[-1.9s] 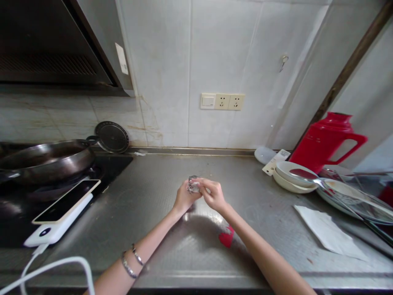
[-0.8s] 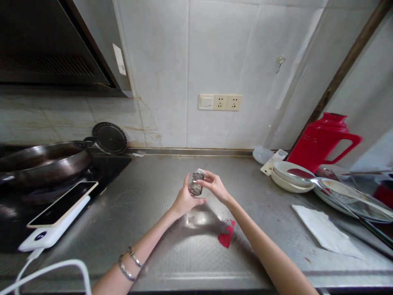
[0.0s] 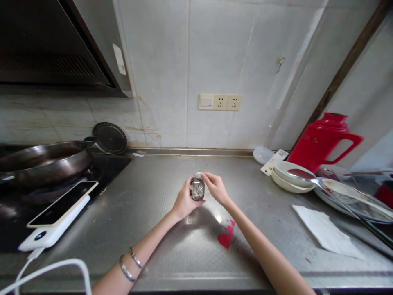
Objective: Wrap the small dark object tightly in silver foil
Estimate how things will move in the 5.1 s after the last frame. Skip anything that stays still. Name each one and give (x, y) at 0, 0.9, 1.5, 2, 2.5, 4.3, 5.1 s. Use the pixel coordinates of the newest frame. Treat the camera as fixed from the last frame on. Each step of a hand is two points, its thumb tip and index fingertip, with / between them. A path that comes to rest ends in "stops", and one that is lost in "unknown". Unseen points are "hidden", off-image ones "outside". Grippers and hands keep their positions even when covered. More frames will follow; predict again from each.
small clear glass cup: (197, 188) (196, 190) (195, 188) (193, 187) (196, 189) (191, 183) (191, 185)
small folded white tissue: (199, 175) (192, 181) (204, 172) (198, 176) (204, 171) (188, 189) (194, 178)
left hand: (204, 202)/(195, 178) (201, 199)/(194, 179) (204, 199)/(192, 178) (203, 198)/(192, 178) (204, 201)/(194, 179) (197, 195)/(191, 182) (202, 193)/(194, 182)
right hand: (202, 175)/(198, 180) (200, 185)/(191, 183) (208, 171)/(203, 174) (203, 181)/(195, 178) (208, 172)/(201, 173) (194, 195)/(185, 193) (199, 184)/(193, 179)

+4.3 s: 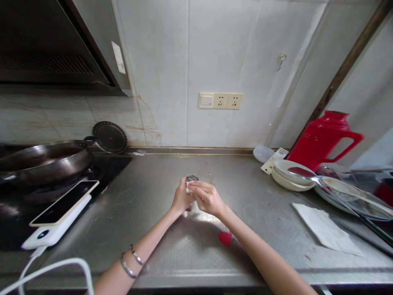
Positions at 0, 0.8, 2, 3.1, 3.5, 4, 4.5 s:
small clear glass cup: (192, 182) (192, 184) (191, 181) (193, 183) (189, 185) (195, 189) (195, 195)
small folded white tissue: (189, 188) (195, 177) (188, 189) (201, 175) (192, 179) (193, 202) (203, 199)
left hand: (198, 194)/(191, 181) (203, 192)/(194, 181) (196, 190)/(192, 184) (198, 186)/(189, 176) (185, 177)/(192, 182) (188, 181)/(197, 189) (193, 183)/(202, 191)
right hand: (195, 194)/(186, 192) (200, 182)/(193, 178) (195, 196)/(185, 191) (202, 176)/(201, 187) (194, 186)/(189, 180) (202, 208)/(192, 200) (212, 206)/(201, 198)

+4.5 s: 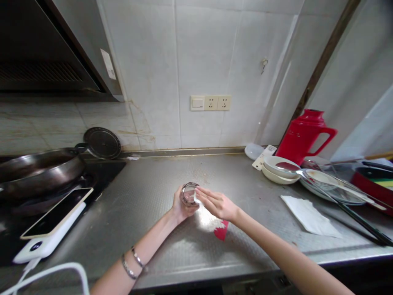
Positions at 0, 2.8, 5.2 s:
small folded white tissue: (196, 197) (191, 213) (194, 183)
left hand: (187, 184)/(196, 191) (193, 189)/(198, 195) (187, 179)/(194, 188)
right hand: (205, 203)/(195, 197) (200, 219)/(189, 212) (203, 190)/(192, 182)

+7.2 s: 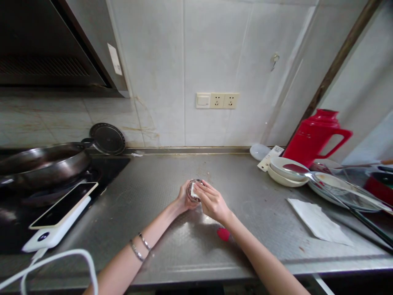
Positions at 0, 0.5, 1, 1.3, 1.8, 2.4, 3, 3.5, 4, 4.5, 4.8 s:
small clear glass cup: (195, 190) (194, 188) (193, 185) (192, 183) (196, 182) (196, 182) (193, 180) (194, 181) (197, 180) (195, 181) (190, 178)
small folded white tissue: (193, 191) (190, 195) (197, 188) (212, 176) (207, 175) (199, 173) (199, 173) (199, 173) (203, 172) (200, 173) (200, 174)
right hand: (204, 197)/(192, 192) (203, 199)/(190, 194) (206, 196)/(193, 191) (216, 178)/(211, 182) (207, 175)/(205, 179) (199, 173)/(194, 174) (200, 174)/(195, 173) (201, 174)/(194, 171) (204, 173)/(198, 170) (203, 174)/(195, 172) (201, 175)/(194, 172)

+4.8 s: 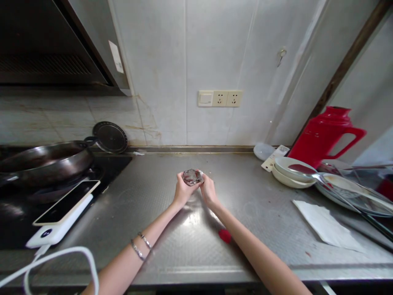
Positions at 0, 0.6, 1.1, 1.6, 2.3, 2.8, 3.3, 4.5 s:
left hand: (200, 184)/(186, 173) (205, 191)/(196, 176) (202, 185)/(190, 173) (205, 191)/(195, 177) (203, 187)/(190, 171) (204, 190)/(194, 174) stops

